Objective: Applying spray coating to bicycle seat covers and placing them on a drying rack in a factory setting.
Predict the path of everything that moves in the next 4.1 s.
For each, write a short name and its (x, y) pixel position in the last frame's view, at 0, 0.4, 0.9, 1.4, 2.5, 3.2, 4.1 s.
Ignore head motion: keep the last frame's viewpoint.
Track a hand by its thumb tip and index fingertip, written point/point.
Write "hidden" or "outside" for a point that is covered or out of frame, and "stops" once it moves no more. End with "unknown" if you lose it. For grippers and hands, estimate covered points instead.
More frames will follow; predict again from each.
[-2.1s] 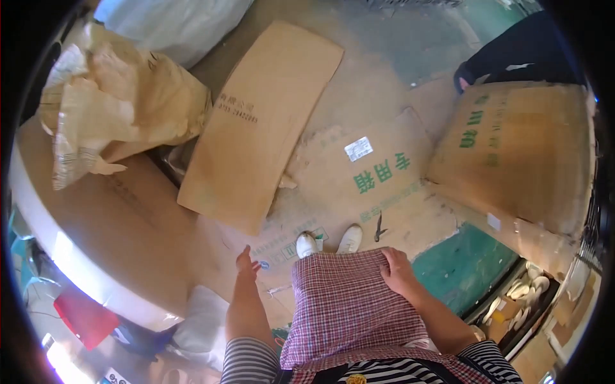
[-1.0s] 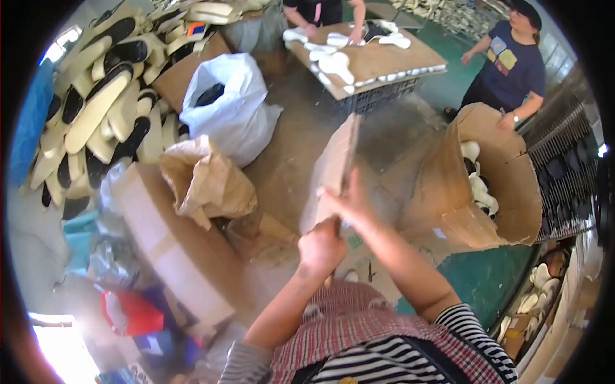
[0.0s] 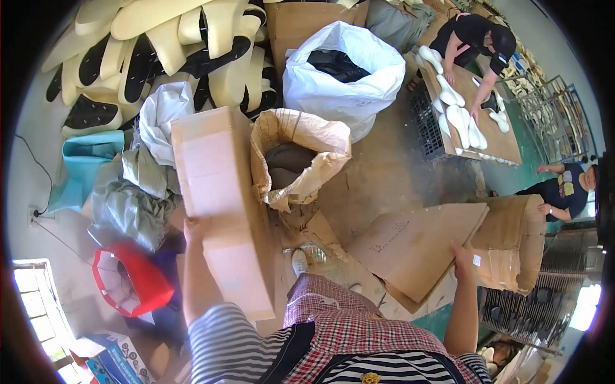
flattened cardboard sheet: (421, 250) (435, 244) (519, 219) (526, 182) outside hidden hidden
large narrow cardboard box: (226, 209) (206, 206) (202, 143) stops
left hand: (207, 213)/(198, 213) (167, 232)/(151, 236) (270, 195)/(240, 179) (426, 189)/(447, 157) (273, 49)/(269, 50) (367, 105)/(368, 99) (441, 235)/(440, 233)
right hand: (454, 245)/(457, 238) (471, 244)/(475, 232) (557, 296)/(565, 279) (577, 247)/(582, 225) (478, 130)/(467, 128) (448, 229)/(443, 228) (445, 328)/(444, 324)

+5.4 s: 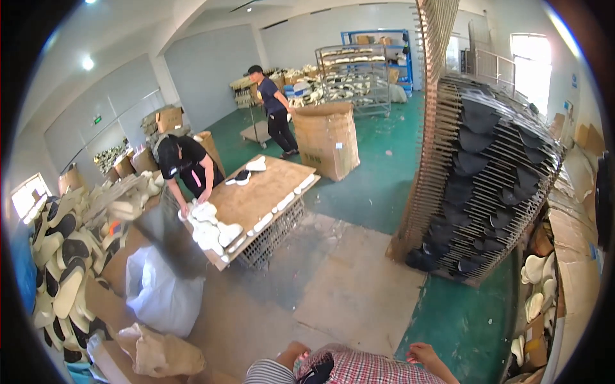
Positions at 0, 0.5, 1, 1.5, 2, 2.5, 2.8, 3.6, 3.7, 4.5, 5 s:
left hand: (308, 352)/(308, 355) (312, 357)/(311, 358) (323, 342)/(315, 346) (334, 265)/(314, 246) (374, 237)/(371, 235) (464, 296)/(465, 291) (489, 295)/(487, 291) (432, 323)/(429, 325) (400, 352)/(400, 354) (302, 319)/(300, 320) (239, 198)/(235, 198)
right hand: (412, 348)/(410, 347) (408, 359)/(406, 357) (416, 362)/(414, 361) (416, 363)/(414, 364) (438, 347)/(435, 348) (479, 373)/(477, 373) (527, 351)/(525, 350) (515, 308)/(513, 307) (502, 311)/(498, 309) (381, 274)/(379, 277) (335, 193)/(333, 194)

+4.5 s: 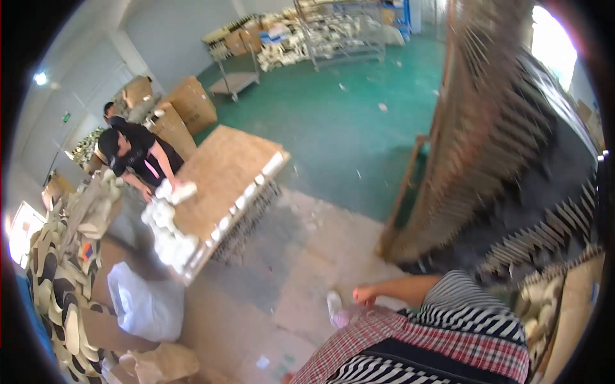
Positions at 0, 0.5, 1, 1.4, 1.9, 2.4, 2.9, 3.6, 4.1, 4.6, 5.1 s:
left hand: (265, 355)/(264, 353) (179, 210)/(176, 208) unknown
right hand: (356, 308)/(354, 307) (301, 186)/(299, 185) (332, 8)/outside outside outside outside (471, 8)/outside (497, 55)/(500, 57) (492, 88)/(490, 92) (493, 94)/(490, 98) (495, 94)/(491, 96)

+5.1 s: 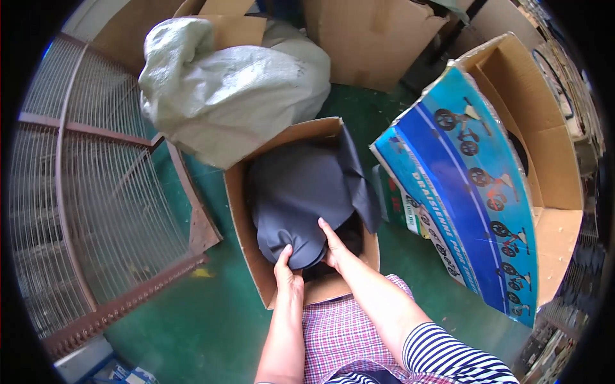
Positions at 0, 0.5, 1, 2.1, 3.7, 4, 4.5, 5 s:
stack of black seat covers: (301, 202) (310, 224) (334, 287) hidden hidden hidden hidden hidden
left hand: (288, 248)/(285, 243) (262, 245)/(285, 241) (260, 274)/(274, 269) unknown
right hand: (319, 221)/(309, 228) (322, 242)/(322, 239) (346, 295)/(331, 274) unknown

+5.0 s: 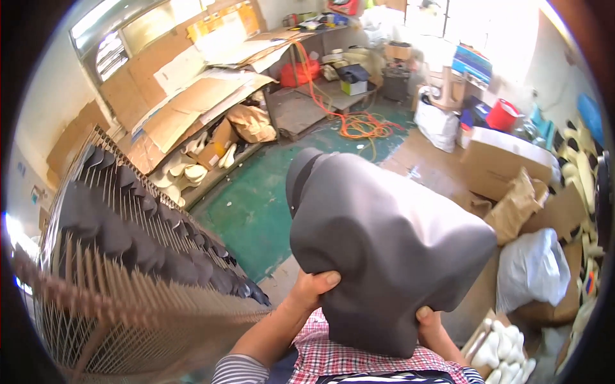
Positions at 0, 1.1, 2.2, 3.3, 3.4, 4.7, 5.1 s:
stack of black seat covers: (382, 245) (263, 54) (246, 55) (242, 51) (243, 50) (240, 35) (254, 24)
left hand: (338, 278)/(345, 247) (248, 57)/(251, 60) (241, 57)/(242, 63) (238, 60)/(239, 61) (240, 58)/(242, 59) (237, 31)/(239, 33) (255, 29)/(245, 25)
right hand: (421, 315)/(412, 280) (275, 50)/(274, 57) (255, 51)/(259, 57) (245, 49)/(240, 47) (252, 50)/(243, 48) (242, 30)/(239, 29) (254, 20)/(250, 19)

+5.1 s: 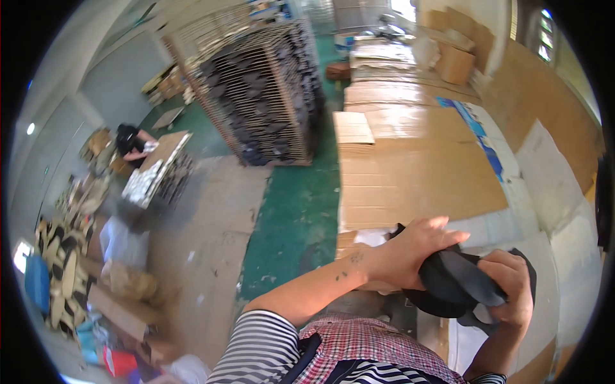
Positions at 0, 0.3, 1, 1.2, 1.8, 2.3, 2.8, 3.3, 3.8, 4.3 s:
stack of black seat covers: (454, 280) (292, 286) (228, 239) (242, 206) (323, 138) (388, 180) (389, 184) (390, 185) (393, 189) (389, 180)
left hand: (434, 278)/(459, 237) (284, 303)/(287, 265) (226, 254)/(220, 242) (233, 224)/(232, 215) (310, 141)/(317, 138) (377, 162)/(382, 155) (370, 165)/(369, 163) (383, 169)/(382, 167) (386, 167)/(386, 168) (380, 161)/(382, 160)
right hand: (481, 298)/(482, 270) (323, 293)/(297, 270) (230, 220)/(212, 215) (241, 189)/(230, 182) (338, 128)/(337, 116) (406, 196)/(421, 201) (403, 206)/(413, 214) (400, 210)/(408, 219) (362, 183)/(355, 183) (383, 192)/(383, 205)

